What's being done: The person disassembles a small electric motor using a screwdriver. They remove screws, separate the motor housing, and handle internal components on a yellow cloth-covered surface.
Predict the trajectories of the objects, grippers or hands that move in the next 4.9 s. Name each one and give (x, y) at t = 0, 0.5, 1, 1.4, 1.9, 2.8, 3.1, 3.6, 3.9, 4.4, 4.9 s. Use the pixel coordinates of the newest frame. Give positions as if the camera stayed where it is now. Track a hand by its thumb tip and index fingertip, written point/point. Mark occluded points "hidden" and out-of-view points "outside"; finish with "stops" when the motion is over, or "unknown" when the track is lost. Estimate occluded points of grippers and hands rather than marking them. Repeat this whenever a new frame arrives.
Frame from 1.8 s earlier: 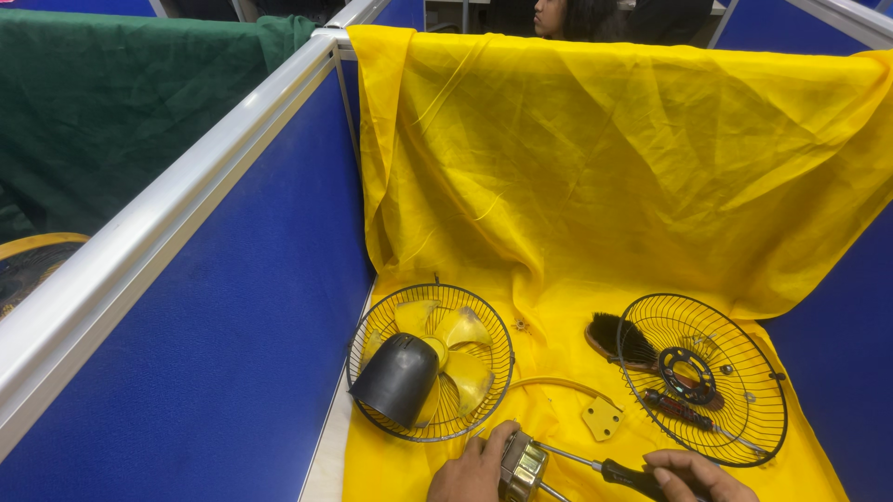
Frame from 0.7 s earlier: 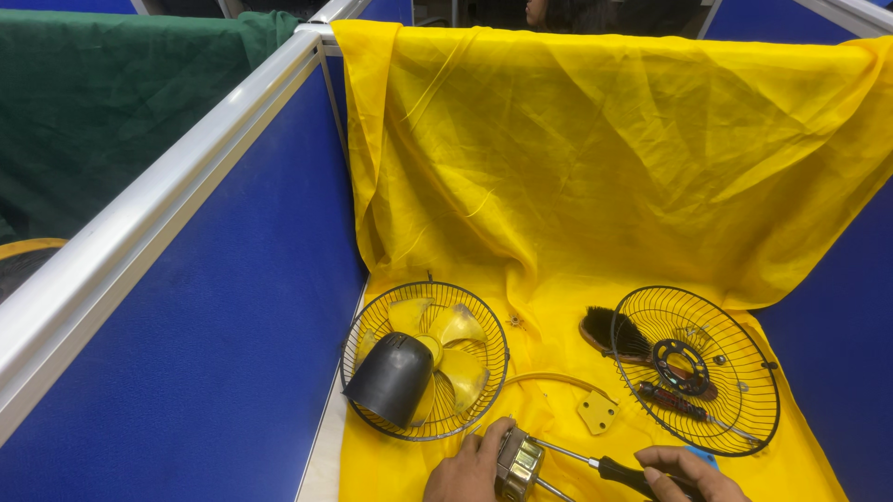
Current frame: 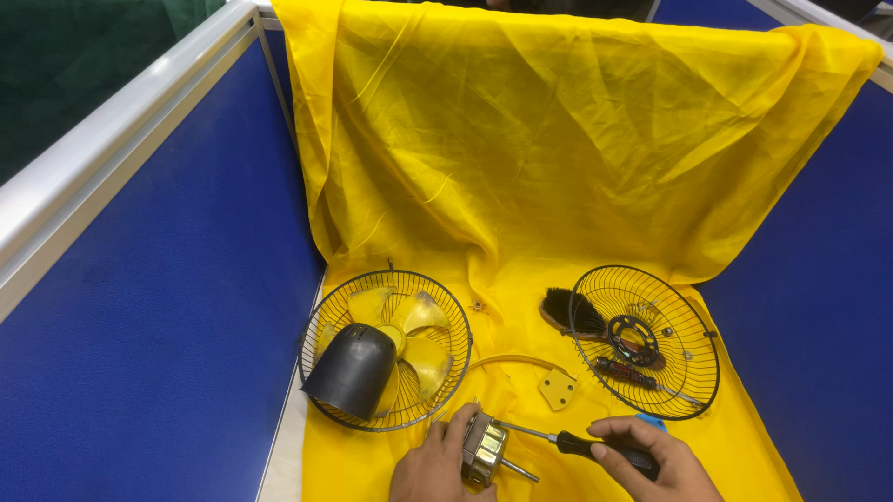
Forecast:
right hand: (598, 451)/(597, 434) (597, 464)/(597, 421) (609, 452)/(607, 426) (605, 443)/(598, 441) (592, 447)/(587, 410) (588, 447)/(593, 435) (597, 461)/(591, 431) (595, 452)/(594, 430) (593, 476)/(579, 434) (597, 476)/(587, 438) (592, 455)/(594, 424)

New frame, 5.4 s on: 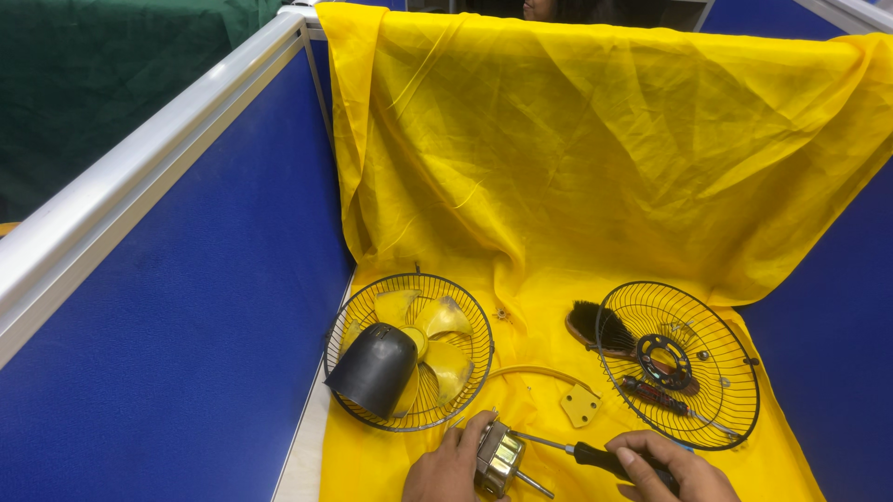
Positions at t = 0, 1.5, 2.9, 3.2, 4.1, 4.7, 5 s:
left hand: outside/(487, 410) (489, 471)/(487, 407) (503, 498)/(486, 409) (503, 500)/(485, 409) (504, 499)/(486, 410) (501, 500)/(484, 410) (501, 492)/(485, 409)
right hand: (622, 451)/(619, 447) (631, 450)/(642, 434) (627, 456)/(634, 441) (630, 459)/(632, 433) (628, 458)/(629, 437) (625, 470)/(629, 430) (633, 453)/(625, 449)

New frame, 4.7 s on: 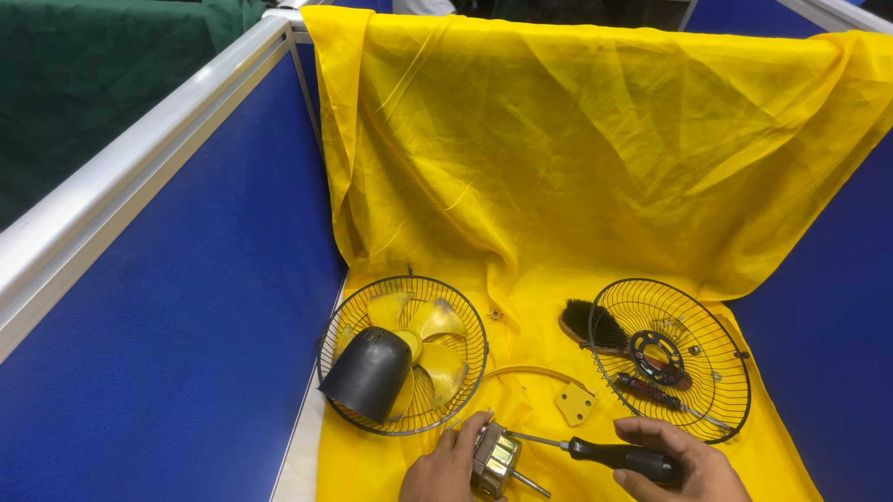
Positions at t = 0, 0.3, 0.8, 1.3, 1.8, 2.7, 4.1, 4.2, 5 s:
black-handled screwdriver: (586, 449) (585, 458) (587, 453) (587, 451) (587, 454) (586, 455) (596, 468) (596, 472) (581, 479)
left hand: outside/(480, 412) (499, 495)/(481, 411) (487, 477)/(482, 410) (484, 477)/(481, 410) outside/(481, 411) outside/(478, 414) outside/(481, 419) stops
right hand: (622, 468)/(624, 428) (629, 450)/(621, 447) (624, 456)/(631, 440) (627, 458)/(627, 431) (613, 470)/(617, 439) (626, 457)/(622, 445) (650, 471)/(626, 473) (650, 480)/(629, 478) (630, 482)/(608, 480)

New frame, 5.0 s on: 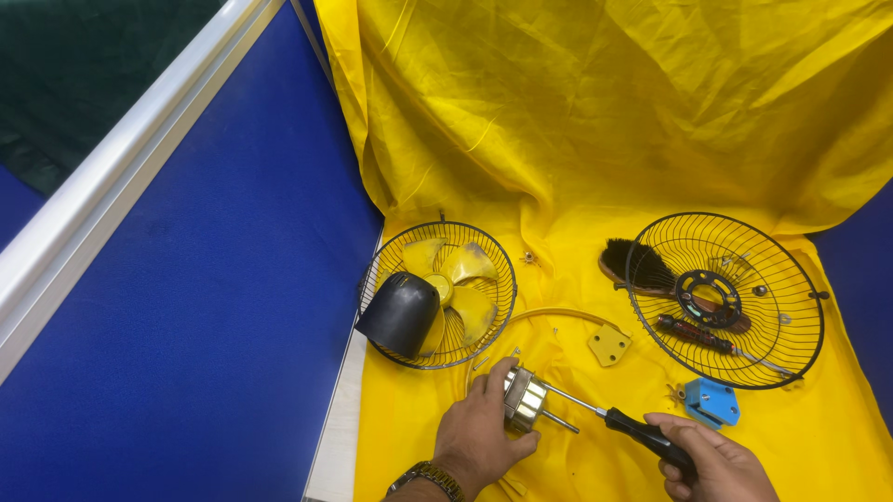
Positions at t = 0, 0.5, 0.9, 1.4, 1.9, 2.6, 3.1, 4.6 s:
black-handled screwdriver: (618, 421) (615, 420) (616, 418) (612, 419) (622, 402) (618, 397) (612, 392) (625, 398)
right hand: (671, 426)/(648, 423) (668, 427)/(645, 426) (669, 425)/(647, 424) (653, 421)/(638, 421) (656, 404)/(660, 400) (665, 384)/(653, 392) (664, 378)/(645, 389) (656, 408)/(644, 398)

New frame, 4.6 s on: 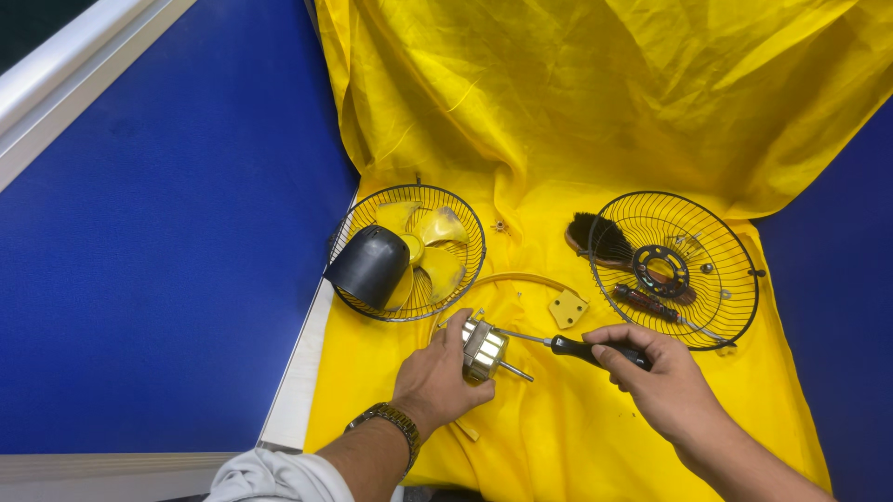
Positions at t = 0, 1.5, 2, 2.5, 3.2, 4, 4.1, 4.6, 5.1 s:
black-handled screwdriver: (569, 347) (605, 352) (599, 363) (597, 364) (596, 366) (598, 370) (598, 371) (597, 360) (588, 356)
metal fan motor with shaft: (483, 350) (488, 349) (494, 358) (494, 358) (494, 358) (493, 349) (494, 350) (489, 325) (498, 353)
small silver screw: hidden hidden (509, 336) (522, 322) (539, 303) (527, 288) stops
left hand: (489, 390)/(460, 310) (512, 381)/(475, 309) (517, 343)/(507, 335) (510, 333)/(498, 332) (543, 305)/(533, 313) (520, 386)/(486, 327) (510, 378)/(486, 334) (517, 352)/(475, 299) (520, 386)/(486, 314)
right hand: (595, 355)/(586, 348) (635, 357)/(623, 360) (628, 366)/(617, 373) (627, 368)/(619, 371) (626, 371)/(612, 371) (632, 376)/(617, 375) (632, 376)/(617, 375) (635, 372)/(620, 371) (627, 373)/(614, 368)

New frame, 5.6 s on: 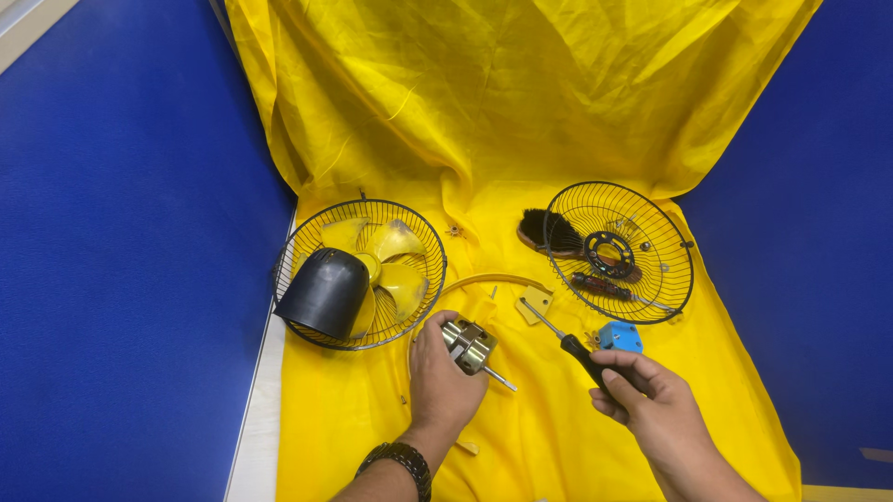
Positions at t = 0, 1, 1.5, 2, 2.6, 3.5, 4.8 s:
metal fan motor with shaft: (467, 346) (463, 350) (470, 362) (501, 357) (501, 360) (530, 367) (618, 360)
left hand: (481, 371)/(451, 318) (490, 371)/(432, 328) (498, 386)/(456, 336) (528, 389)/(482, 328) (501, 322)/(490, 319) (529, 329)/(517, 331) (601, 321)/(578, 319)
right hand: (608, 375)/(593, 363) (593, 388)/(594, 359) (593, 365)/(590, 351) (510, 358)/(519, 336) (527, 339)/(522, 327) (525, 361)/(528, 335) (606, 360)/(594, 328)

